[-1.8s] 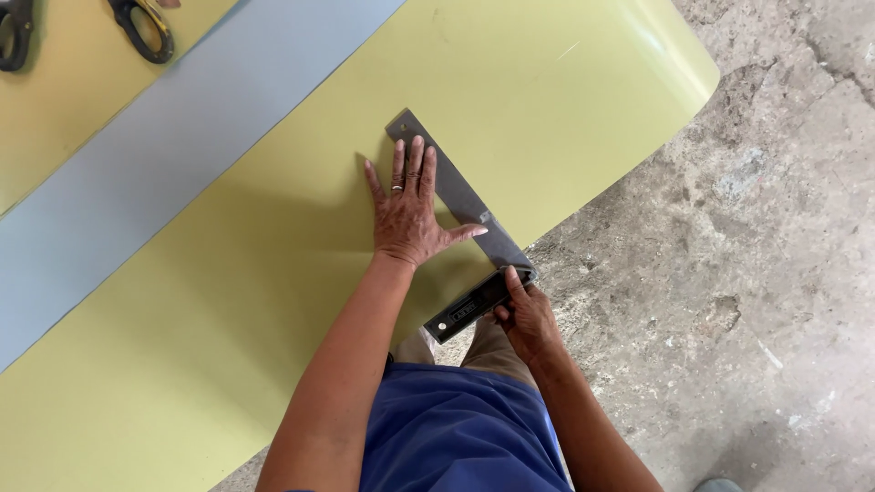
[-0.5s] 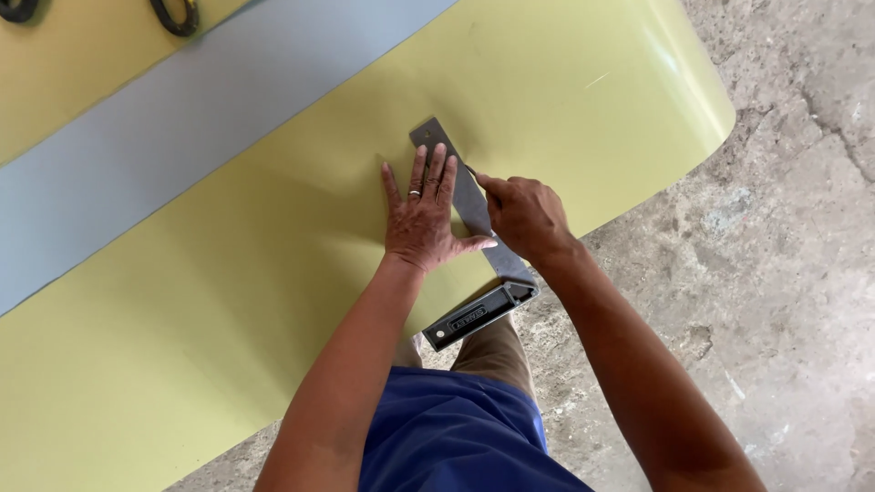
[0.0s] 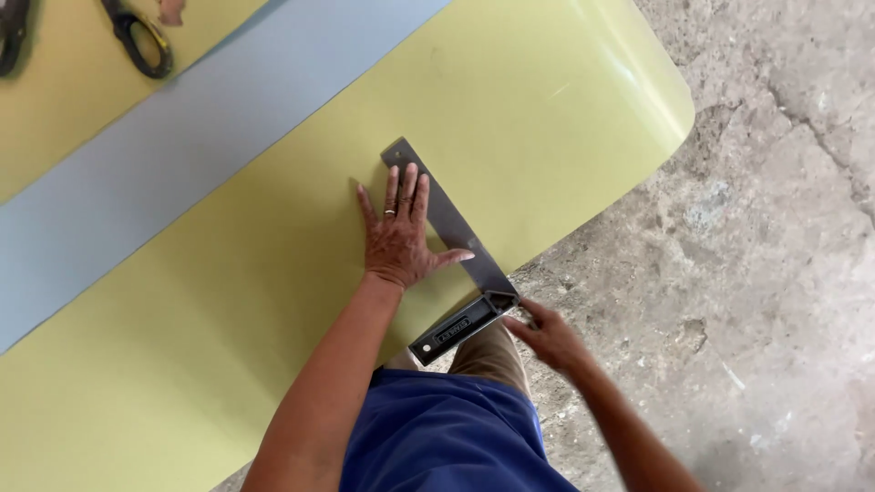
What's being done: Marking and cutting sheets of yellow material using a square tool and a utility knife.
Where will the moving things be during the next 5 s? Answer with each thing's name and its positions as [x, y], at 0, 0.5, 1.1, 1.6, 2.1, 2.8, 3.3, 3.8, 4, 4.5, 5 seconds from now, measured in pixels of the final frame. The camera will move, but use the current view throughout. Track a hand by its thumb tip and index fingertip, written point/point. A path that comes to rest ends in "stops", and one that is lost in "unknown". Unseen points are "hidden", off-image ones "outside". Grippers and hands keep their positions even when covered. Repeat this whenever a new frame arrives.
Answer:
thin dark utility knife: [526, 309] hidden hidden [474, 201] [505, 255] hidden hidden hidden hidden [522, 265] [466, 194]
right hand: [508, 322]/[513, 291] [499, 285]/[483, 301] [510, 290]/[493, 305] [479, 209]/[473, 188] [529, 266]/[499, 254] [501, 292]/[484, 305] [499, 296]/[481, 311] [498, 294]/[481, 306] [499, 294]/[482, 306] [521, 280]/[518, 253] [481, 206]/[465, 194]

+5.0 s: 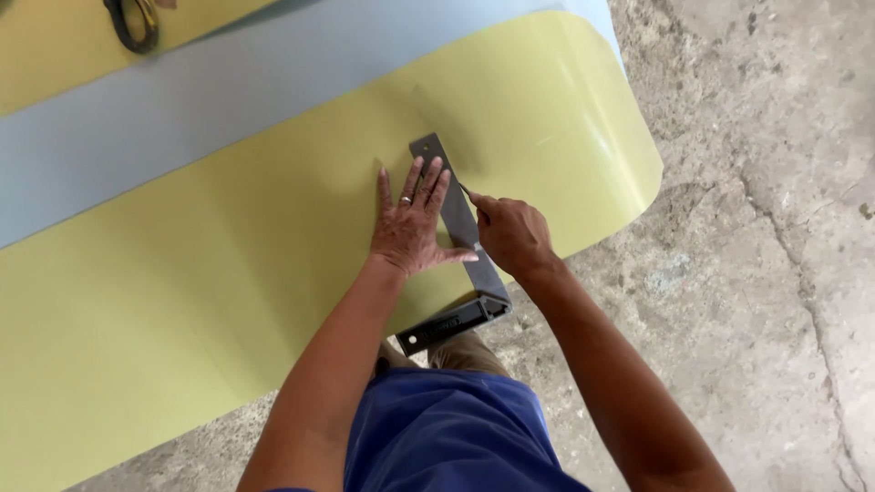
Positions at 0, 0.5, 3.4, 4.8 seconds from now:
steel try square with black handle: [469, 243] [474, 249] [505, 266] [458, 255]
left hand: [472, 265]/[442, 171] [480, 266]/[441, 178] [112, 402]/[99, 430] [457, 248]/[434, 190]
right hand: [483, 210]/[470, 195] [504, 321]/[501, 320] [519, 308]/[499, 315] [470, 300]/[460, 294]

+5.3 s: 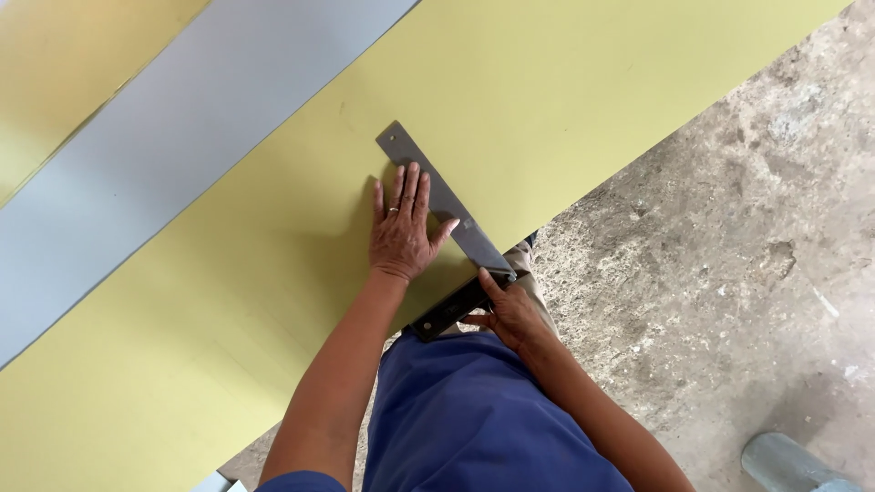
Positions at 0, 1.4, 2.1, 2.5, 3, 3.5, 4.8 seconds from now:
steel try square with black handle: [462, 228] [468, 219] [469, 219] [466, 218] [468, 218] [467, 218] [475, 215]
left hand: [454, 219]/[422, 171] [465, 212]/[420, 160] [463, 210]/[421, 159] [464, 211]/[424, 159] [466, 211]/[424, 158] [473, 246]/[423, 162] [482, 244]/[430, 157]
right hand: [484, 272]/[473, 272] [497, 267]/[491, 273] [494, 266]/[484, 278] [496, 264]/[487, 274] [501, 265]/[491, 275] [492, 193]/[479, 175] [513, 253]/[508, 277]

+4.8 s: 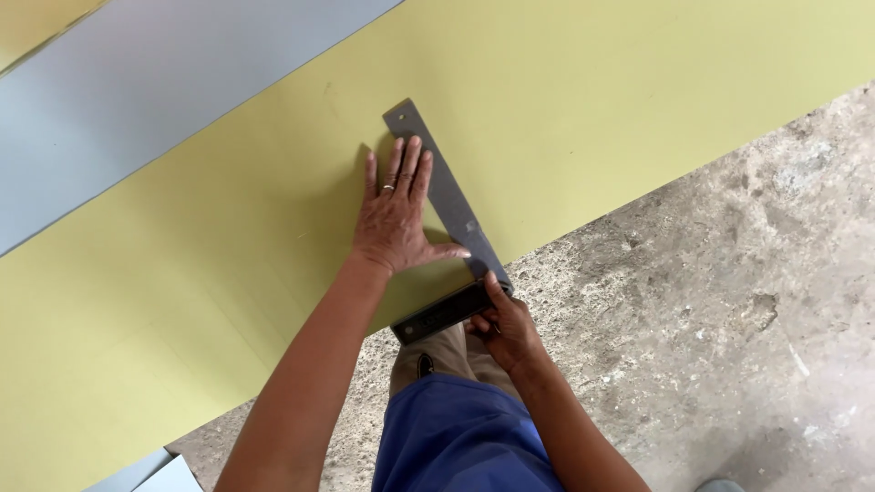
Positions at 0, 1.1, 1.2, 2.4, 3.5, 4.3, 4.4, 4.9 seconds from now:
thin dark utility knife: hidden hidden hidden [502, 317] [517, 326] [504, 241] hidden hidden
right hand: [496, 275]/[486, 299] [498, 275]/[490, 298] [523, 294]/[509, 315] [495, 319]/[493, 314] [514, 343]/[532, 313] [534, 260]/[515, 251] [568, 313]/[550, 308] [490, 292]/[472, 307]

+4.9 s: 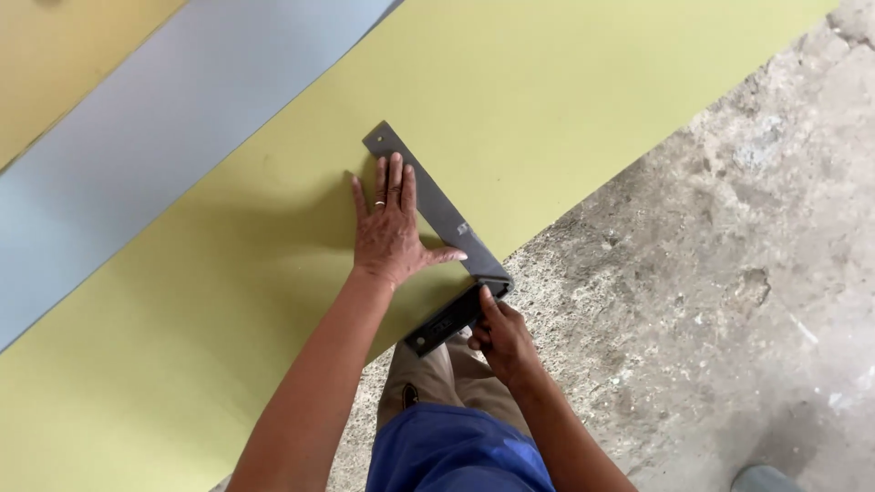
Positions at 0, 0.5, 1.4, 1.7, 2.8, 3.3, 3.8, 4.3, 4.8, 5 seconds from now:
thin dark utility knife: hidden hidden [473, 199] [438, 177] hidden hidden hidden hidden [538, 267] [438, 182]
right hand: [489, 288]/[475, 307] [494, 282]/[481, 303] [487, 211]/[478, 199] [452, 181]/[442, 173] [481, 284]/[488, 304] [494, 271]/[498, 290] [495, 272]/[502, 290] [497, 272]/[502, 292] [543, 292]/[532, 260] [456, 195]/[443, 181]

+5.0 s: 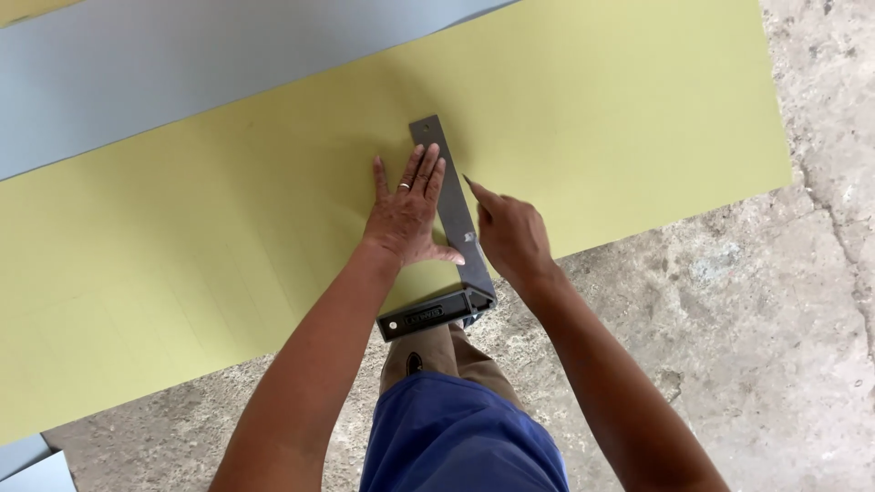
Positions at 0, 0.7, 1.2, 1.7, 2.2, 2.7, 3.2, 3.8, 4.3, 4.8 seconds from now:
steel try square with black handle: [461, 236] [462, 234] [474, 231] [479, 228] [479, 228] [477, 229] [478, 231] [477, 228] [471, 238] [488, 228]
thin dark utility knife: [472, 186] [512, 326] [503, 332] [506, 330] [503, 330] [505, 331] [504, 201] [525, 318] [485, 335] [500, 329]
left hand: [460, 268]/[438, 158] [462, 266]/[441, 158] [475, 265]/[448, 154] [479, 261]/[455, 151] [477, 261]/[452, 148] [477, 260]/[454, 148] [477, 262]/[453, 153] [474, 260]/[454, 151] [471, 266]/[451, 155] [485, 262]/[465, 150]
right hand: [483, 204]/[475, 186] [526, 338]/[508, 327] [501, 282]/[492, 304] [508, 278]/[500, 300] [503, 278]/[499, 299] [505, 278]/[498, 300] [511, 220]/[502, 189] [542, 330]/[522, 313] [493, 288]/[483, 312] [513, 281]/[501, 307]

